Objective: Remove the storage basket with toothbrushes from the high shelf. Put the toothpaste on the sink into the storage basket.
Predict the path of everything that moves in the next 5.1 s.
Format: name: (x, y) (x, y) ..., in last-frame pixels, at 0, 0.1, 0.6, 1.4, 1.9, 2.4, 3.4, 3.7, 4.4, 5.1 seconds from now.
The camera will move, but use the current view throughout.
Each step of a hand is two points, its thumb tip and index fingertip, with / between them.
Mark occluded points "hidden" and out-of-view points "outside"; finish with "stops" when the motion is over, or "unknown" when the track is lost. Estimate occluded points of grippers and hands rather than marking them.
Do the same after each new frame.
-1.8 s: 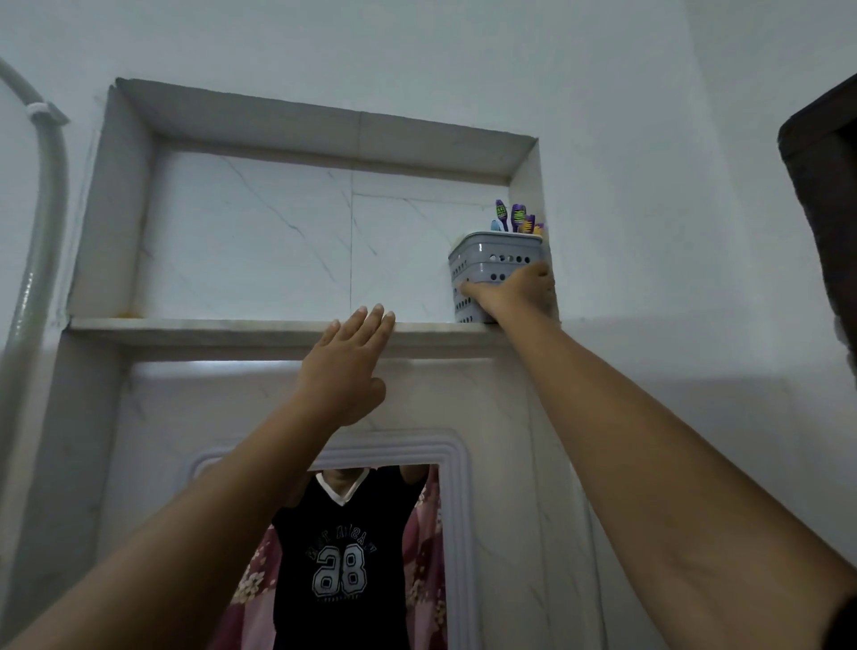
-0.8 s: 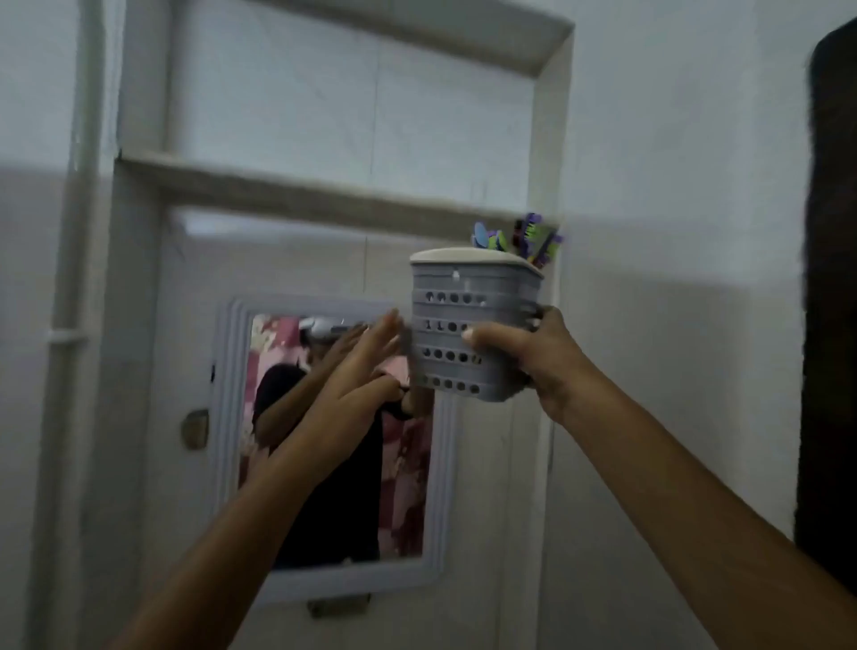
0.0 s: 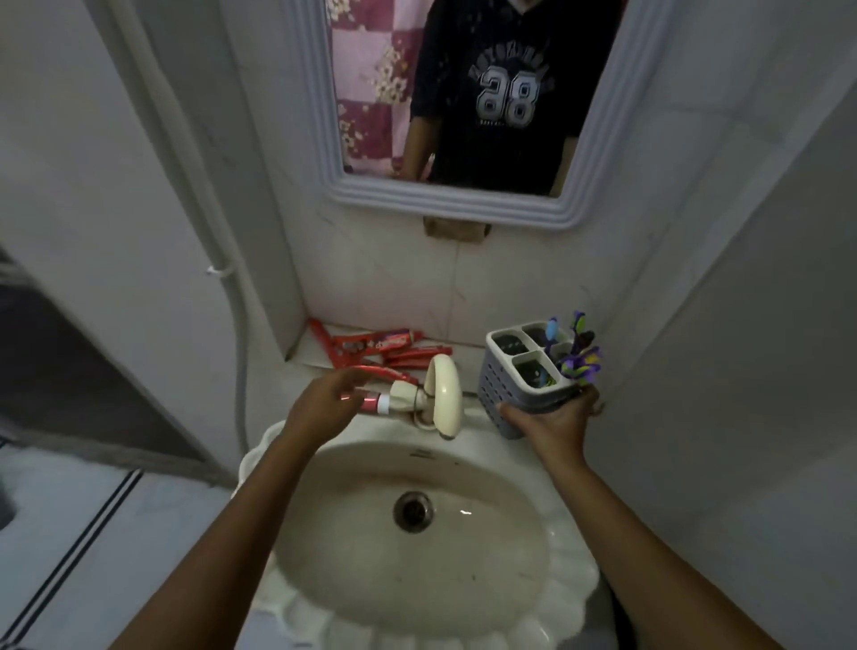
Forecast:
gray perforated toothbrush basket: (530, 379) (522, 383) (511, 364) (511, 361) stops
red toothpaste tube with white cap: (364, 401) (354, 399) (362, 401) (486, 325) (498, 342) (499, 347) hidden hidden hidden hidden
slim red toothpaste tube: (414, 363) (414, 363) (414, 363) (414, 363) (414, 363) (414, 363) (414, 363) (429, 370) (481, 315) hidden
left hand: (357, 400)/(371, 379) (356, 415)/(364, 394) (351, 419)/(359, 400) (476, 311)/(487, 307) (433, 312)/(448, 293) (383, 373)/(386, 360) (423, 340)/(425, 337) (421, 385)/(414, 371) (479, 306)/(488, 294) (379, 346)/(382, 337)
right hand: (499, 412)/(565, 382) (490, 414)/(558, 385) (484, 402)/(533, 372) (481, 396)/(512, 387) (482, 392)/(511, 379) (483, 402)/(518, 374) (479, 400)/(520, 378) (481, 398)/(523, 369) (473, 392)/(526, 369) (478, 399)/(529, 373)

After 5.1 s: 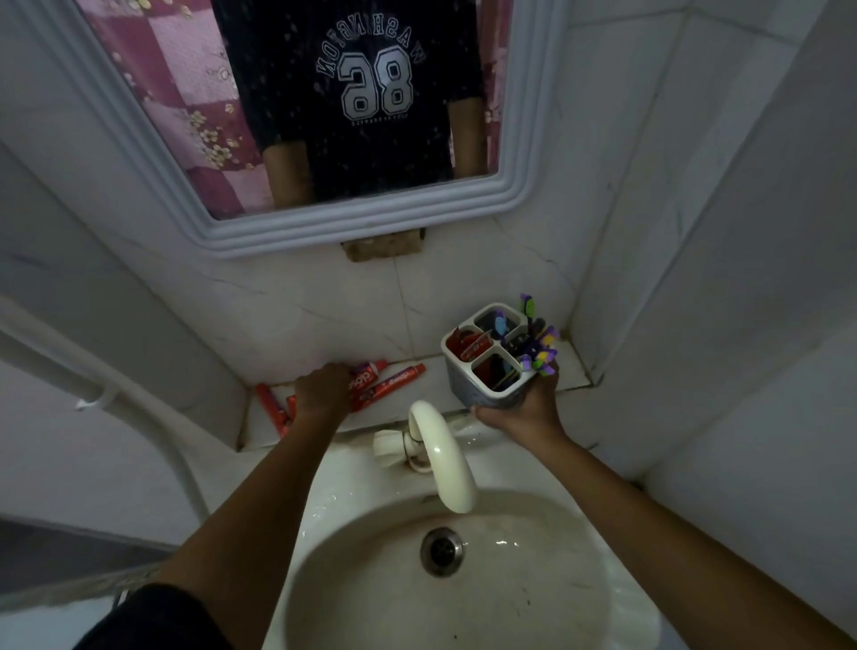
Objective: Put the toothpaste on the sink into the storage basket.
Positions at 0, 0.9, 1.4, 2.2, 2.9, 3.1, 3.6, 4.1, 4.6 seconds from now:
large red Closeup toothpaste tube: (347, 383) (458, 286) (489, 310) (497, 321) (498, 320) (502, 322) (490, 322) (495, 322) (505, 323)
slim red toothpaste tube: (388, 385) (388, 385) (388, 385) (392, 383) (466, 349) (481, 358) (503, 374) (497, 372) hidden
red toothpaste tube: (273, 410) (273, 410) (273, 410) (273, 410) (273, 410) (273, 410) (264, 422) (315, 396) (501, 372)
left hand: (342, 393)/(342, 379) (424, 280)/(436, 268) (478, 282)/(486, 277) (383, 406)/(376, 393) (451, 344)/(463, 326) (463, 346)/(483, 310) (303, 425)/(273, 440) (320, 387)/(317, 407) (471, 328)/(477, 320)

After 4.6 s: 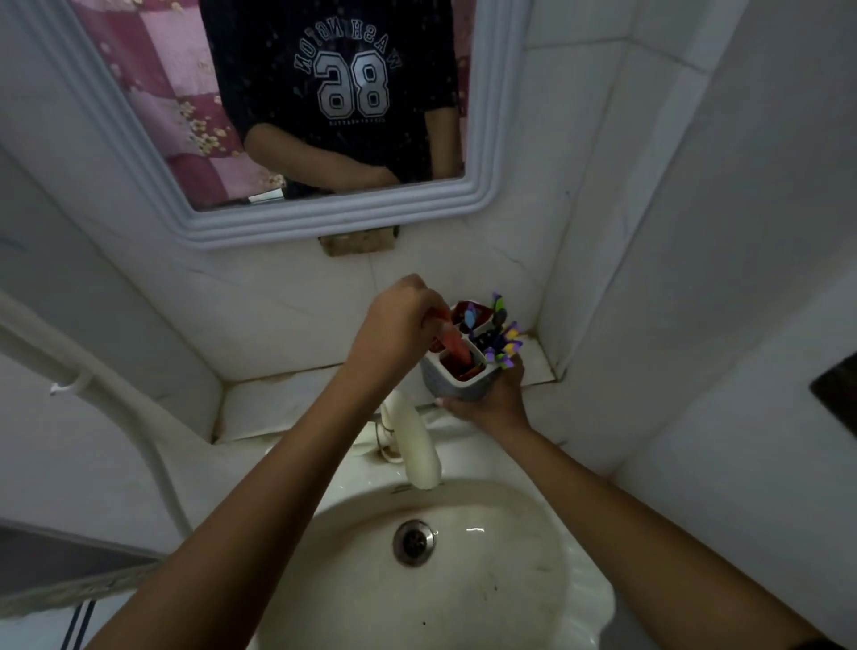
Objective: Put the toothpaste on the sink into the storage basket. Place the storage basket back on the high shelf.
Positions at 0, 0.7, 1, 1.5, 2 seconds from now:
gray perforated toothbrush basket: (465, 357) (490, 340) (569, 241) hidden hidden
large red Closeup toothpaste tube: (471, 315) (500, 293) (598, 86) hidden hidden
red toothpaste tube: (453, 342) (507, 380) hidden hidden hidden
left hand: (439, 319)/(445, 312) (442, 340)/(445, 322) (531, 213)/(517, 105) unknown
right hand: (439, 405)/(486, 368) (465, 393)/(520, 342) (544, 293)/(630, 185) unknown

